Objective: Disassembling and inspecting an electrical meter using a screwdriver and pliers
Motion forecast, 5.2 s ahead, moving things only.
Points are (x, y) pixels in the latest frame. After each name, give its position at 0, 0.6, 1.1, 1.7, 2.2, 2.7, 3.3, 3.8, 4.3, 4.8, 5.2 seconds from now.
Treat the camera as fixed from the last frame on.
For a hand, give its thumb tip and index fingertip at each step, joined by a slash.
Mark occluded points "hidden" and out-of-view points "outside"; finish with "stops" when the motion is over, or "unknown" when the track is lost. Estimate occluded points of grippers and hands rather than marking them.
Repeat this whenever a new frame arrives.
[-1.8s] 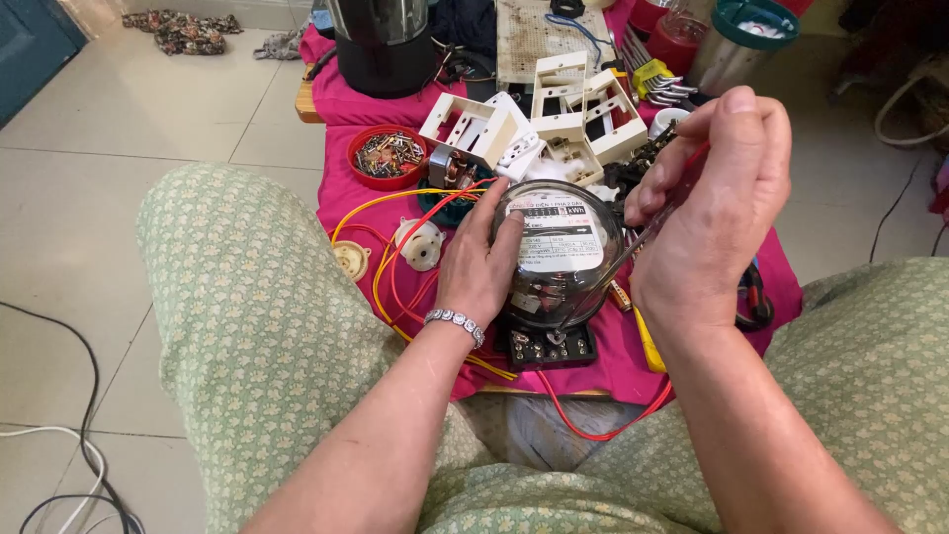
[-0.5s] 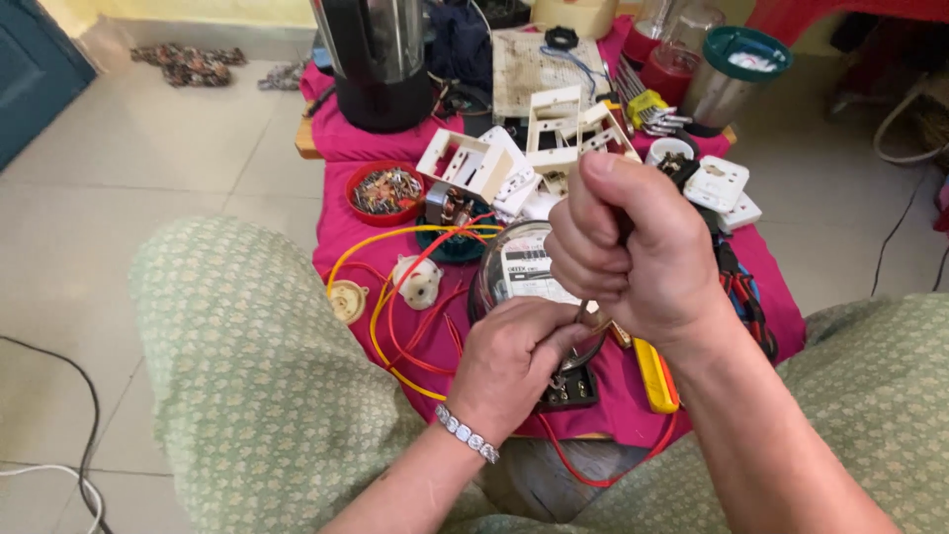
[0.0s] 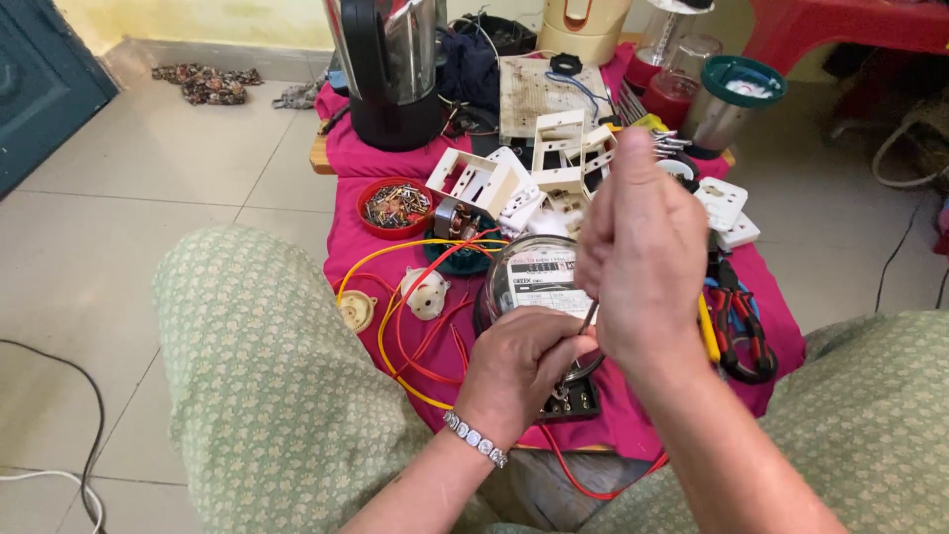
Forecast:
electric meter with glass dome: (537, 291) (530, 289) (525, 290) (523, 289) (531, 294) (533, 294) (517, 298) (544, 312) (548, 313) (554, 304) (542, 295)
long red-handled screwdriver: (592, 310) (582, 320) (594, 283) (607, 242) (582, 312) (572, 306) (573, 320) (730, 295) (669, 370) (672, 388) (645, 366)
left hand: (589, 347)/(581, 331) (582, 349)/(576, 337) (569, 350)/(573, 345) (569, 350)/(564, 347) (586, 356)/(582, 351) (584, 355)/(578, 346) (591, 367)/(590, 351) (454, 277)/(455, 271) (484, 297)/(484, 305) (489, 281)/(485, 280) (478, 257)/(478, 258)
right hand: (650, 139)/(623, 236) (633, 141)/(600, 227) (573, 185)/(563, 210) (554, 205)/(566, 220) (560, 197)/(579, 210) (551, 172)/(551, 224) (558, 198)/(553, 263) (781, 221)/(779, 215) (609, 254)/(614, 273) (600, 268)/(609, 273) (612, 270)/(613, 279)

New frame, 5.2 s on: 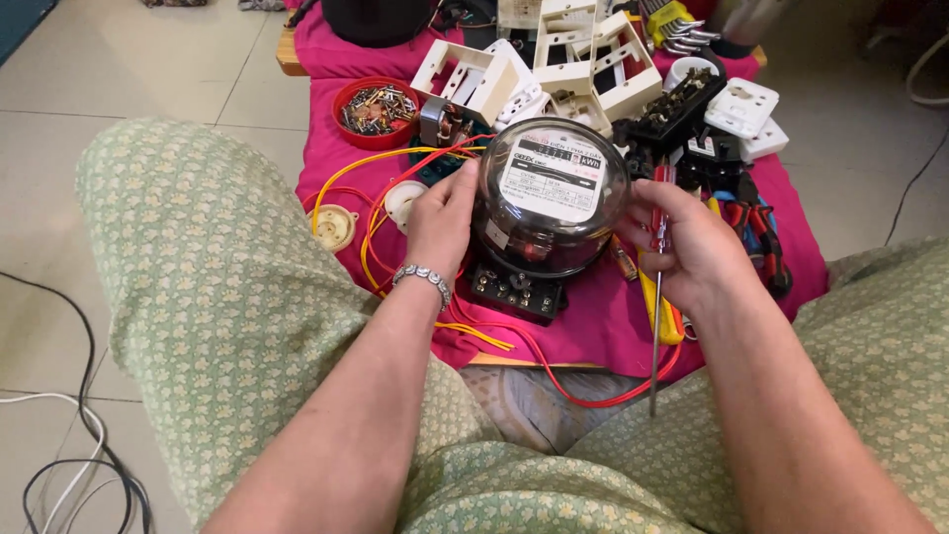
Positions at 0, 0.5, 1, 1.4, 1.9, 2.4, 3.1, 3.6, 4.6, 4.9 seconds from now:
long red-handled screwdriver: (658, 289) (645, 292) (666, 314) stops
left hand: (477, 164)/(478, 168) (487, 216)/(481, 197) (479, 191)/(485, 179) (476, 213)/(468, 200) (481, 255)/(474, 221) (465, 246)/(471, 226) (486, 290)/(462, 249) (470, 277)/(460, 252) (465, 275)/(459, 253) (476, 283)/(459, 254)
right hand: (632, 179)/(632, 192) (630, 186)/(625, 199) (641, 209)/(636, 219) (640, 205)/(641, 217) (637, 205)/(644, 216) (633, 205)/(643, 215) stops

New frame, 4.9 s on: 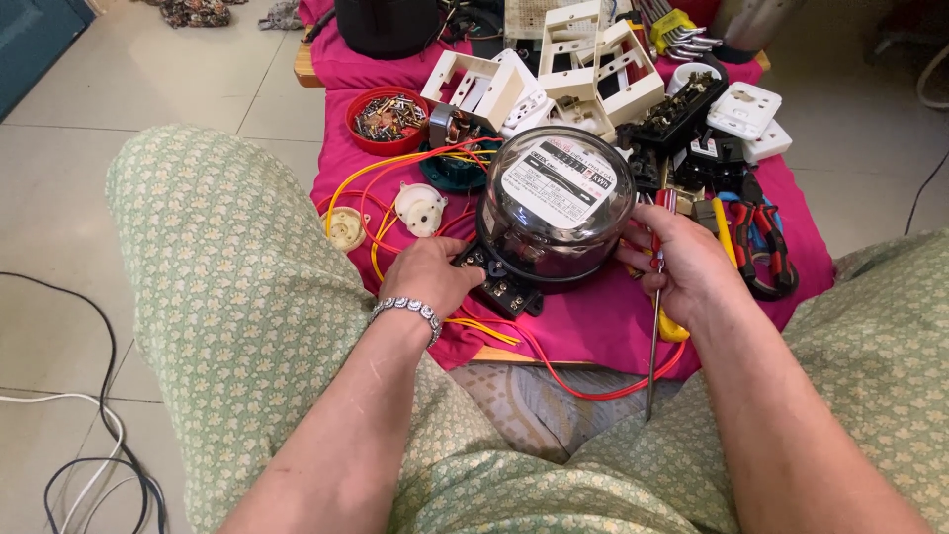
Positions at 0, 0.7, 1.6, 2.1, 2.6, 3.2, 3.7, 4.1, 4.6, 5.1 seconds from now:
electric meter with glass dome: (553, 211) (554, 209) (553, 212) (575, 201) (583, 183) (573, 188) (570, 186) (573, 186) (573, 176) (594, 163)
left hand: (476, 280)/(460, 253) (480, 280)/(461, 254) (464, 251)/(466, 252) (481, 231)/(465, 220) (483, 214)/(478, 217) (460, 222)/(462, 236) (456, 218)/(461, 236) (478, 206)/(468, 228) (503, 214)/(465, 202) (511, 173)/(487, 115)
right hand: (622, 203)/(636, 212) (625, 202)/(637, 212) (640, 180)/(634, 211) (660, 148)/(639, 198) (683, 167)/(651, 198) (665, 165)/(632, 197) (661, 166)/(630, 199) (666, 157)/(631, 198) (665, 168)/(629, 196) (680, 161)/(616, 213)

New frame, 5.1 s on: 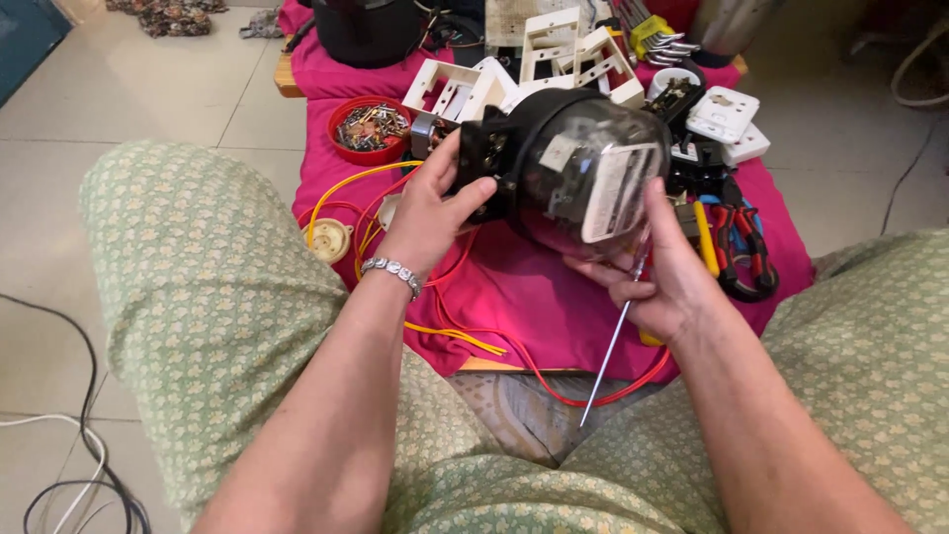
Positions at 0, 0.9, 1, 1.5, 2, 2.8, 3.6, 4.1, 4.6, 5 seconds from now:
electric meter with glass dome: (575, 171) (554, 170) (550, 170) (548, 169) (542, 164) (535, 165) (535, 166) (536, 166) (536, 165) (544, 173)
long red-handled screwdriver: (626, 309) (603, 305) (608, 306) (636, 306) (627, 222) (569, 336) (575, 319) (549, 298) (547, 293) (544, 310)
left hand: (494, 182)/(469, 125) (469, 192)/(443, 138) (463, 190)/(439, 134) (448, 154)/(439, 137) (439, 153)/(434, 145) (429, 159)/(429, 157) (428, 160)/(428, 159) (427, 159)/(427, 158) (426, 159)/(427, 157) (436, 161)/(436, 150)
right hand: (658, 167)/(599, 218) (616, 186)/(591, 206) (613, 186)/(596, 203) (620, 202)/(637, 214) (714, 148)/(649, 180) (577, 359)/(571, 320) (584, 347)/(573, 295) (563, 322)/(544, 282) (564, 316)/(544, 278) (565, 321)/(530, 297)

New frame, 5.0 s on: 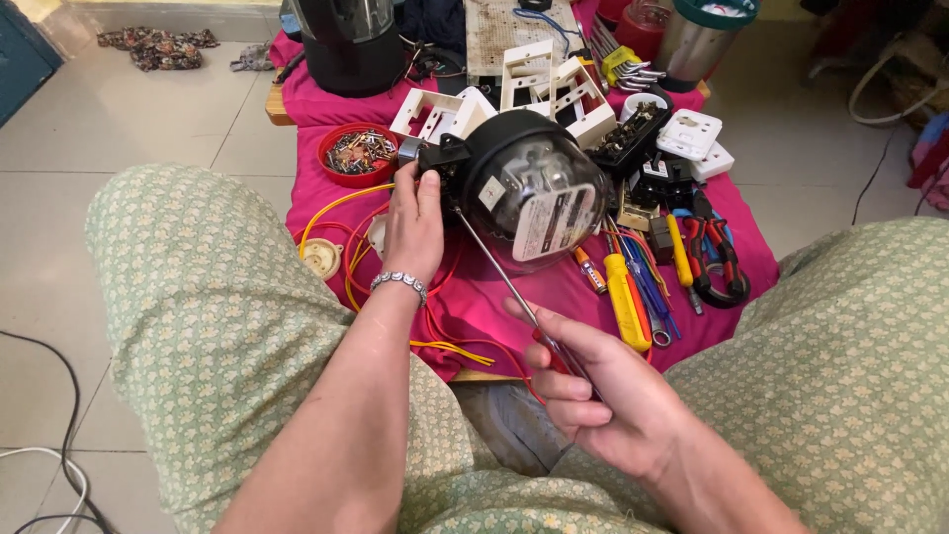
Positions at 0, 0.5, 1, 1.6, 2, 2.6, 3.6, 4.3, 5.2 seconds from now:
left hand: (424, 177)/(424, 167) (446, 189)/(428, 173) (449, 196)/(435, 178) stops
right hand: (548, 321)/(515, 300) (544, 333)/(509, 305) (529, 344)/(520, 315) (534, 339)/(519, 321) (531, 338)/(522, 301) (534, 333)/(519, 302) (559, 332)/(554, 338) (553, 353)/(547, 288) (549, 356)/(547, 291)

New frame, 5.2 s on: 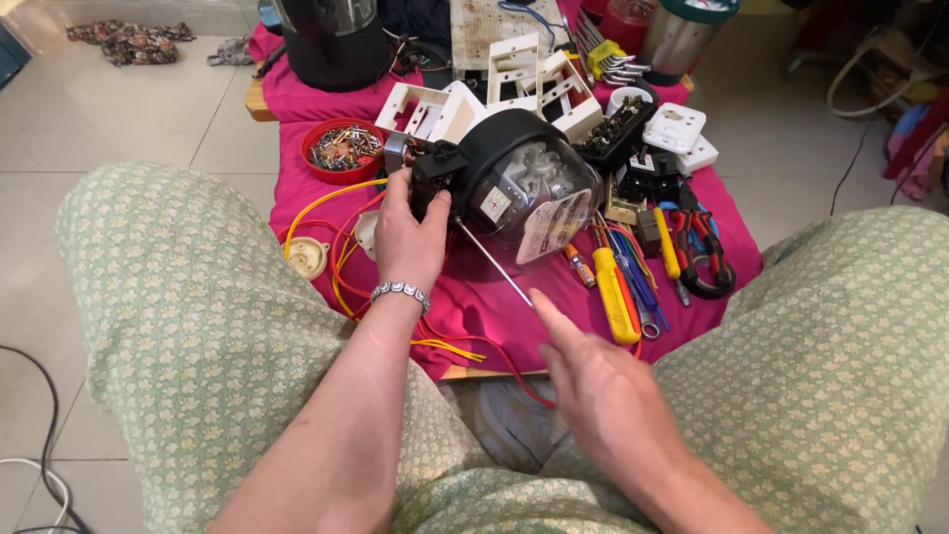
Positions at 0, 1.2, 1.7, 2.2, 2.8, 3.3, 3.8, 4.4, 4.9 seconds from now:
long red-handled screwdriver: (526, 301) (525, 329) (530, 326) (531, 308) (528, 324) (537, 322) (534, 325) (532, 326) (532, 311)
right hand: (542, 357)/(539, 291) (544, 354)/(525, 316) (549, 356)/(538, 305) (545, 361)/(540, 302) (558, 343)/(525, 310) (561, 338)/(551, 334) (569, 335)/(551, 332) (545, 362)/(527, 313) (547, 361)/(540, 305)

